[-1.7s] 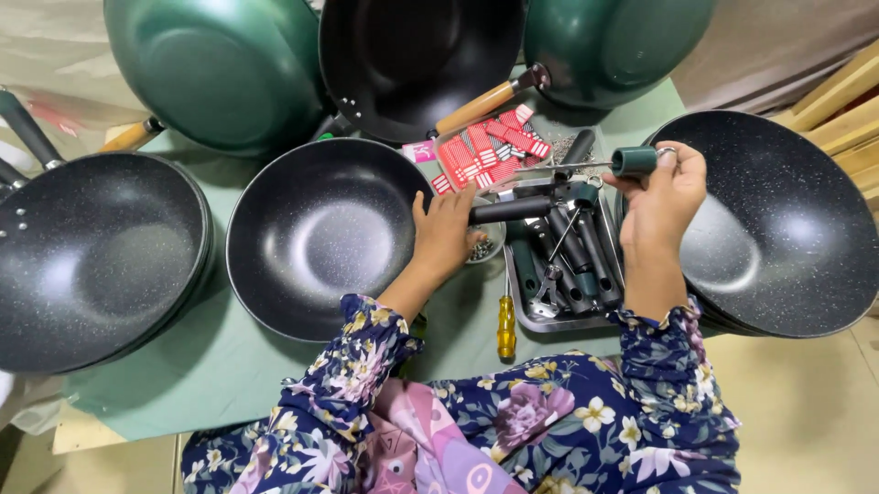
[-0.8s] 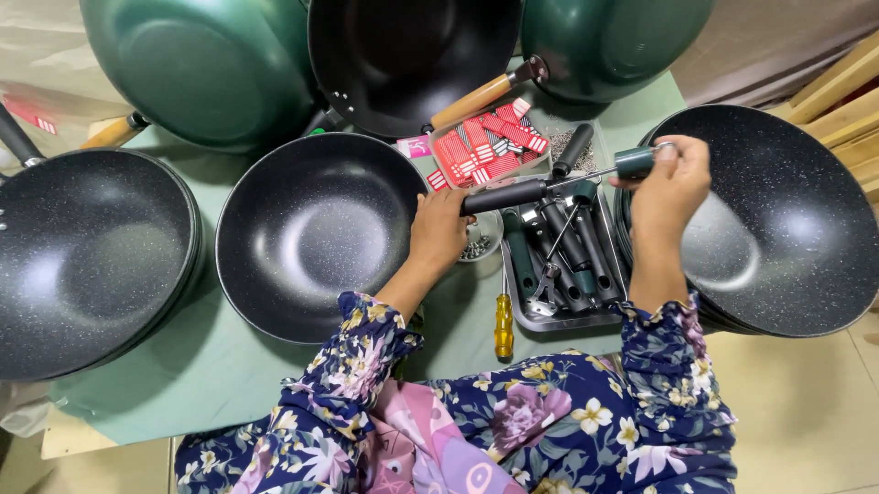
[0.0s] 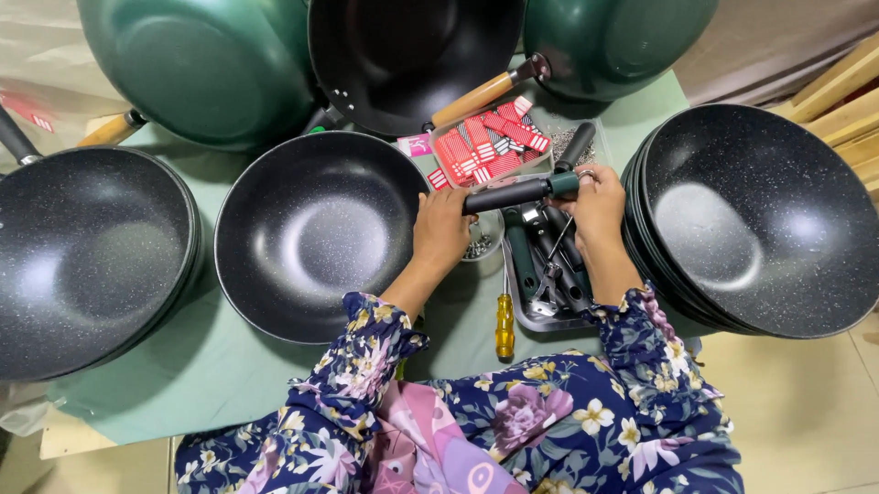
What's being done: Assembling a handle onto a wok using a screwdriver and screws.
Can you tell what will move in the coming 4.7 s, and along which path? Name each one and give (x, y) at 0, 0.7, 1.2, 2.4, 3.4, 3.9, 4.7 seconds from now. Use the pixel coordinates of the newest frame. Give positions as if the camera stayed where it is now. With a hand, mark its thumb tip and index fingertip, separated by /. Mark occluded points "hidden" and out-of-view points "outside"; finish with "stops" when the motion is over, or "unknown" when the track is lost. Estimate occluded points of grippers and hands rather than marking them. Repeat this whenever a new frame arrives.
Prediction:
left hand: (472, 219)/(468, 194) (473, 220)/(469, 193) (463, 225)/(459, 191) (456, 222)/(449, 204) stops
right hand: (590, 177)/(580, 171) (573, 173)/(581, 168) (574, 174)/(580, 169) (559, 180)/(583, 170) (558, 180)/(560, 178) stops

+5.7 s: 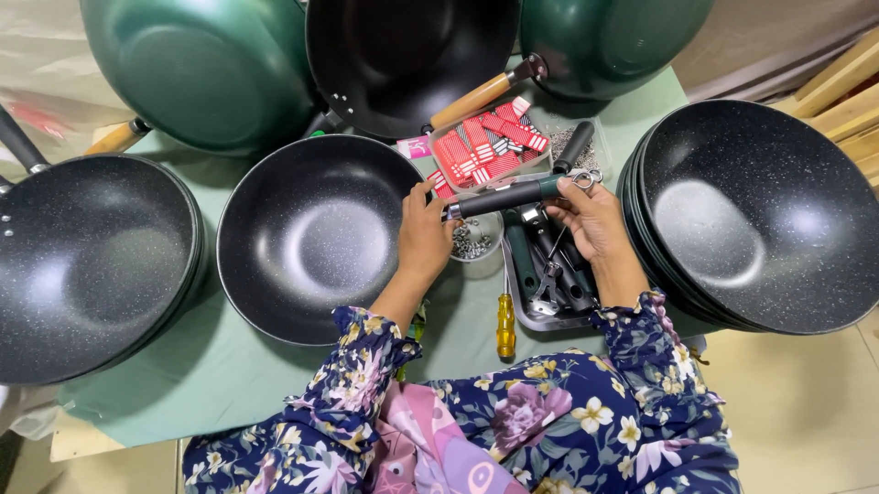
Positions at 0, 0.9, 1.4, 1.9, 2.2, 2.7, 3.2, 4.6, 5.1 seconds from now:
right hand: (561, 182)/(564, 182) (563, 184)/(566, 182) (563, 186)/(574, 168) (563, 189)/(577, 166) stops

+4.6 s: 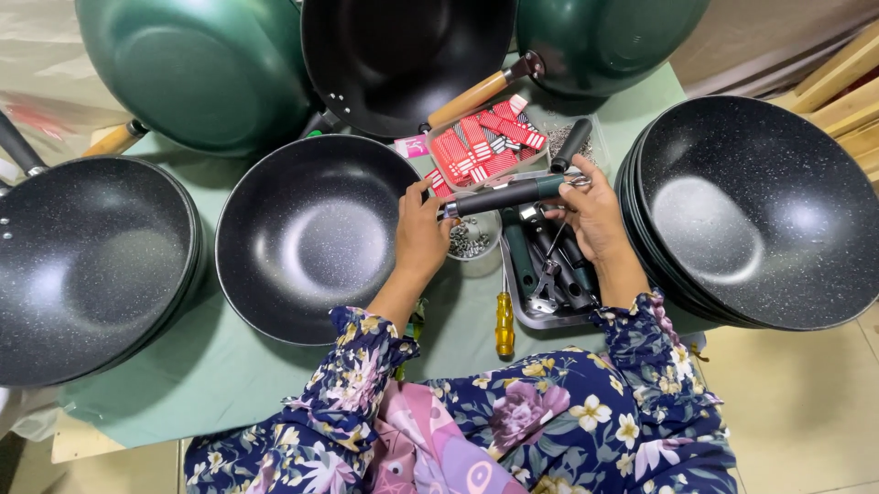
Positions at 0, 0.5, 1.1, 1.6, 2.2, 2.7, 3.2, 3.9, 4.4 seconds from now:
left hand: (453, 222)/(446, 205) (453, 223)/(445, 206) (453, 222)/(445, 205) (452, 223)/(445, 206) (452, 223)/(445, 205) (451, 224)/(444, 206) (452, 224)/(444, 206) (452, 223)/(445, 205) (488, 222)/(468, 181)

